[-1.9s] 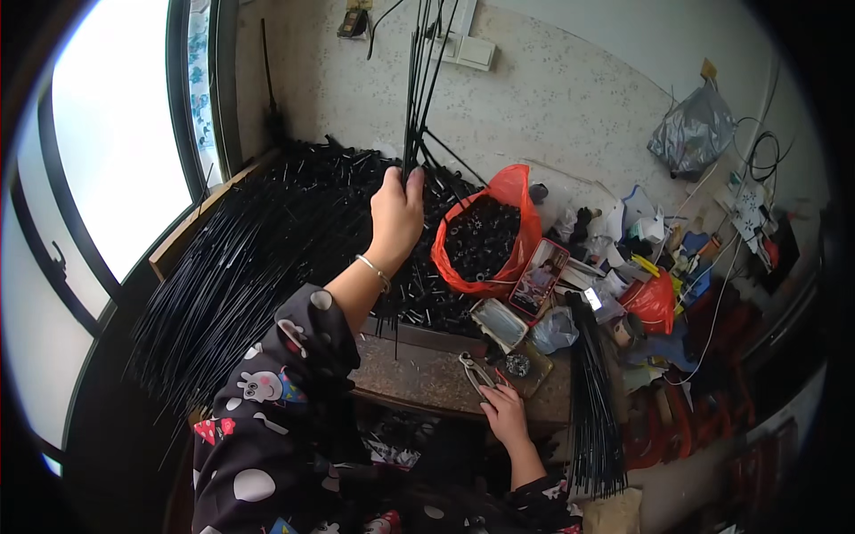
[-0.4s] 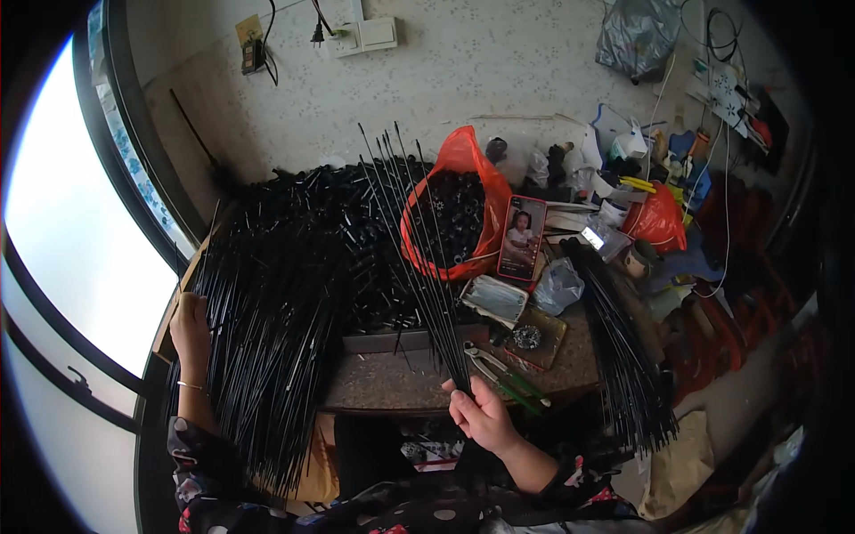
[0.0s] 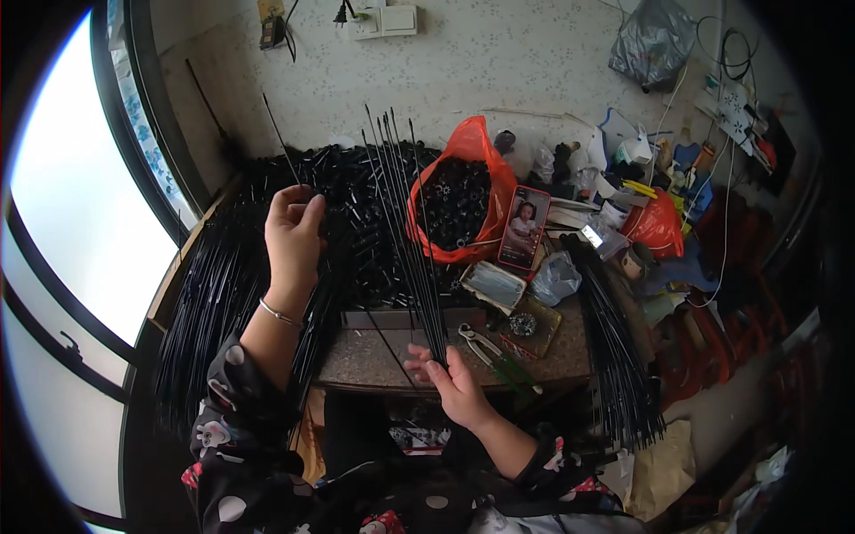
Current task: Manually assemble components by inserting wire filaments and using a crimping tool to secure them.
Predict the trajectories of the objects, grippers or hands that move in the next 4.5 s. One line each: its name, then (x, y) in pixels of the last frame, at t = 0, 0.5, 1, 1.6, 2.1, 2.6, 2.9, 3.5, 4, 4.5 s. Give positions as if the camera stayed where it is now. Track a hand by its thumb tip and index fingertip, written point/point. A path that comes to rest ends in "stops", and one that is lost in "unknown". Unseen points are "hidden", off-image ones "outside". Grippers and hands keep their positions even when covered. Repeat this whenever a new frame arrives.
bundle of black umbrella ribs: (419, 267) (416, 259) (431, 343) (427, 341) (419, 341) (411, 343) (410, 333) (408, 323) (399, 354) (397, 339)
thin metal wire: hidden hidden hidden hidden hidden hidden hidden (471, 287) (448, 339) (437, 359)
left hand: (321, 197)/(313, 189) (429, 286)/(441, 279) (434, 399)/(442, 385) (431, 408)/(450, 399) (439, 406)/(452, 393) (433, 399)/(438, 384) (429, 378)/(443, 368) (425, 363)/(434, 352) (435, 359)/(442, 347) (447, 381)/(451, 361)
right hand: (433, 363)/(426, 353) (438, 392)/(429, 380) (442, 271)/(433, 285) (467, 307)/(456, 321) (451, 325)/(423, 327) (422, 388)/(410, 367) (455, 306)/(419, 287) (478, 290)/(478, 289) (478, 354)/(462, 342) (468, 363)/(448, 352)

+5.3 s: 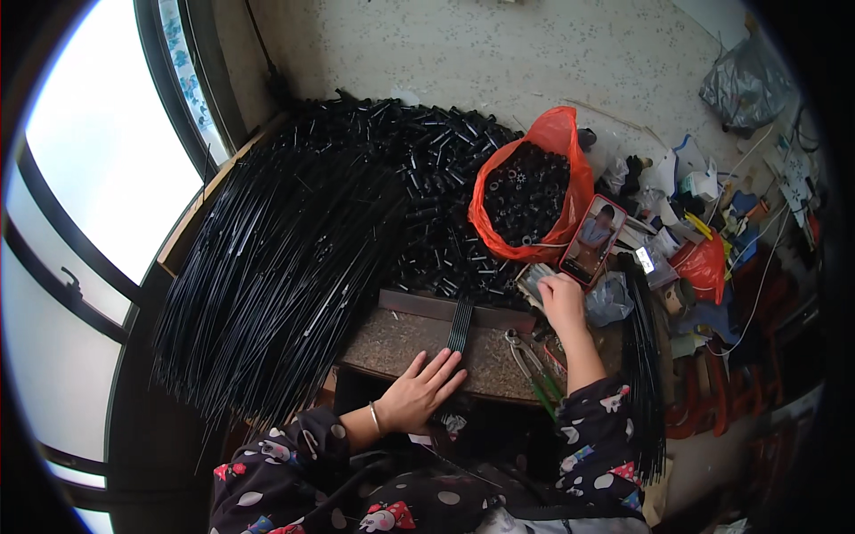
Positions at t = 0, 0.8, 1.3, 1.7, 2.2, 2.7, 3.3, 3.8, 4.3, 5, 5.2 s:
thin metal wire: hidden (468, 309) (461, 306) (484, 302) (478, 307) (471, 307) hidden hidden hidden hidden hidden
right hand: (541, 285)/(542, 283) (484, 310)/(481, 308) (479, 307)/(476, 304) (505, 301)/(503, 298) (505, 312)/(496, 307) (493, 312)/(487, 307) (544, 304)/(547, 296) (522, 295)/(520, 292) (541, 288)/(539, 282) (490, 314)/(481, 308) (485, 312)/(477, 308)

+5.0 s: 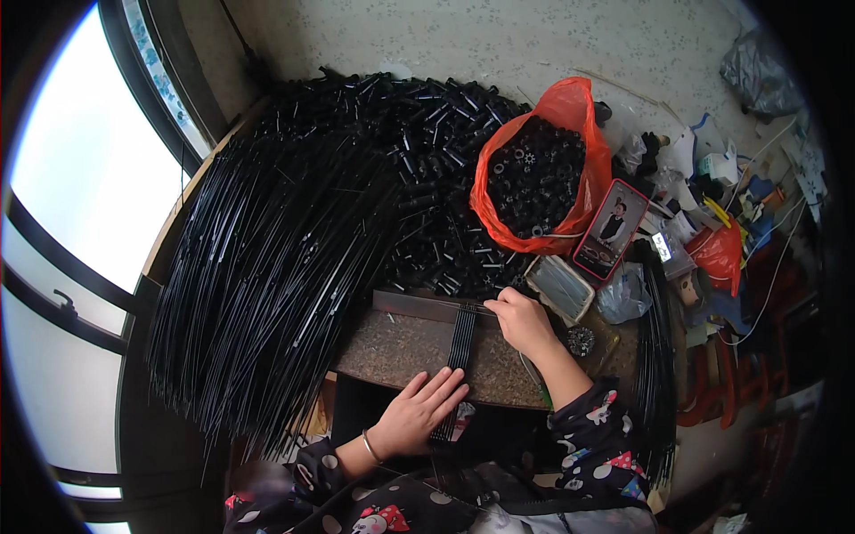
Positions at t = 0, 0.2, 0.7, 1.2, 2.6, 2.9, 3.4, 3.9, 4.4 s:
bundle of black umbrella ribs: (456, 371) (455, 370) (456, 370) (458, 370) (411, 403) (478, 395) (464, 412) (466, 428) (463, 429)
black plastic runner tube: hidden hidden hidden hidden hidden hidden hidden (427, 211) (415, 189)
thin metal wire: (468, 303) (467, 304) (489, 307) (470, 304) hidden hidden hidden (474, 382) (482, 383)
left hand: (444, 433)/(466, 385) (443, 433)/(465, 384) (447, 436)/(466, 384) (452, 444)/(469, 385) (429, 383)/(437, 400) (447, 382)/(489, 392) (494, 389)/(495, 363) (442, 219)/(429, 206) (430, 202)/(430, 187)
right hand: (500, 311)/(489, 305) (494, 309)/(485, 305) (520, 314)/(513, 309) (485, 305)/(483, 296) (548, 473)/(476, 424) (628, 344)/(598, 330) (459, 403)/(441, 402) (477, 388)/(464, 384) (471, 391)/(460, 387)

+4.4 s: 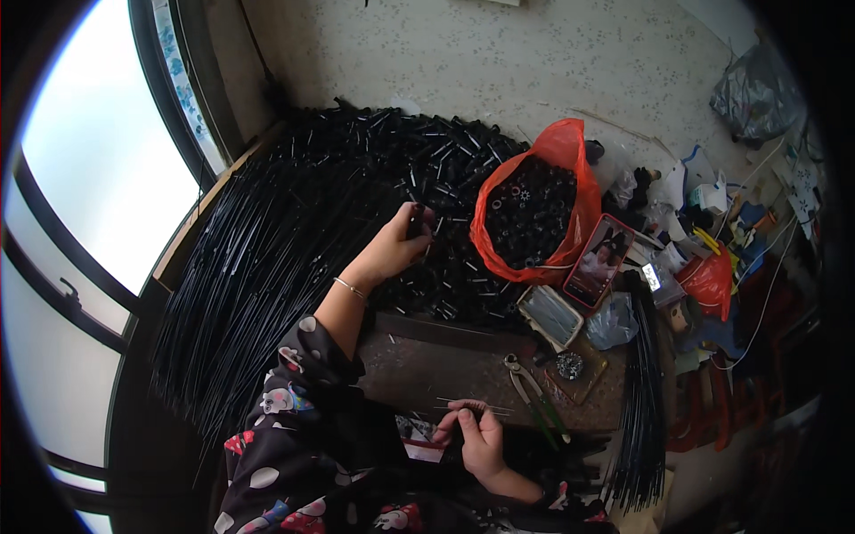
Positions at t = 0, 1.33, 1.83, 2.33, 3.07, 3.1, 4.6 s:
bundle of black umbrella ribs: (454, 447) (451, 468) (441, 475) stops
black plastic runner tube: (415, 224) (403, 375) (404, 414) (402, 432) (399, 423) (401, 423) (425, 403)
thin metal wire: (473, 405) (447, 424) (453, 430) (456, 426) (449, 430) (449, 429) (457, 432)
left hand: (428, 237)/(429, 223) (435, 384)/(429, 384) (434, 429)/(441, 417) (441, 442)/(444, 419) (430, 441)/(435, 430) (430, 440)/(434, 429) (442, 420)/(445, 397)
right hand: (463, 411)/(452, 408) (463, 430)/(461, 426) (456, 436)/(463, 428) (455, 434)/(462, 426) (446, 444)/(431, 433) (446, 443)/(431, 432) (445, 444)/(439, 438)

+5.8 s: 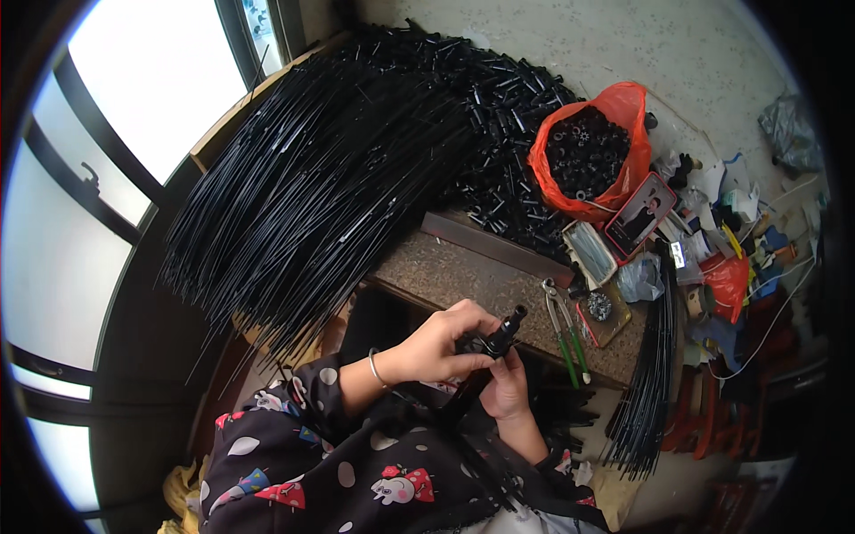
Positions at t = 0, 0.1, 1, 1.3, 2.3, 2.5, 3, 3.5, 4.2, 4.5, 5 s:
bundle of black umbrella ribs: (468, 394) (467, 393) (507, 351) (472, 360) (481, 335) (477, 334) (465, 337) (467, 333) (482, 320) (484, 283) (475, 279)
green-handled crimping pliers: (564, 327) (564, 327) (564, 327) (564, 327) (564, 327) (564, 327) (564, 327) (564, 327) (554, 323) (553, 329) (562, 346)
black plastic runner tube: (474, 343) (472, 342) (478, 349) (483, 337) (496, 307) (492, 304) (484, 305) (477, 309) (496, 299) (505, 257) (496, 250)
black plastic notched cap: (510, 327) (512, 323) (556, 299) (503, 325) hidden hidden hidden hidden hidden hidden hidden
left hand: (488, 372)/(498, 329) (489, 367)/(496, 334) (493, 356)/(511, 299) (494, 350)/(498, 327) (487, 349)/(496, 316) (485, 346)/(492, 316) (477, 349)/(486, 325) (484, 348)/(488, 336) (521, 350)/(511, 327) (532, 342)/(533, 245) (526, 345)/(511, 237)
right hand: (496, 356)/(487, 340) (498, 355)/(488, 337) (523, 343)/(523, 342) (485, 356)/(491, 344) (487, 341)/(510, 336) (479, 338)/(503, 333) (474, 344)/(487, 340) (483, 344)/(499, 327) (551, 369)/(560, 344) (549, 395)/(557, 384) (583, 397)/(595, 390)

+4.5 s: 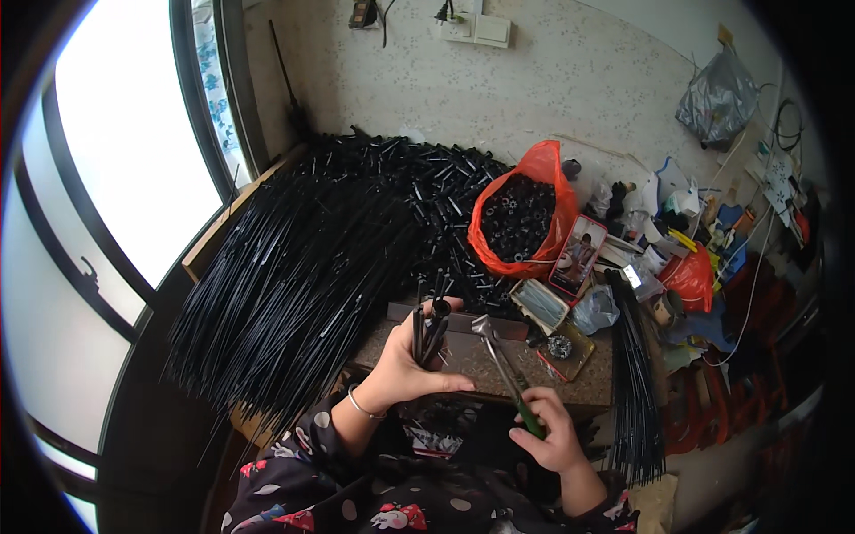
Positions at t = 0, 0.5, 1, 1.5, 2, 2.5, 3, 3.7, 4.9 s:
bundle of black umbrella ribs: (426, 347) (419, 345) (394, 349) (408, 345) (413, 340) (428, 339) (425, 336) (414, 354) (439, 380)
green-handled crimping pliers: (506, 374) (511, 384) (469, 395) (485, 388) (476, 399) (477, 412) (474, 400) (464, 401) (534, 311)
black plastic runner tube: (438, 324) (431, 321) (403, 330) (418, 331) (423, 314) (439, 325) (439, 323) (419, 336) (448, 373)
left hand: (474, 384)/(460, 311) (468, 386)/(443, 309) (450, 392)/(435, 330) (457, 393)/(439, 338) (456, 393)/(447, 339) (460, 392)/(461, 334) (465, 388)/(459, 339) (468, 374)/(453, 334) (461, 405)/(456, 389)
right hand: (516, 428)/(521, 417) (542, 420)/(549, 411) (479, 433)/(491, 389) (506, 412)/(521, 381) (492, 432)/(498, 412) (482, 459)/(472, 450) (484, 437)/(468, 417) (460, 437)/(468, 425) (475, 387)/(486, 363)

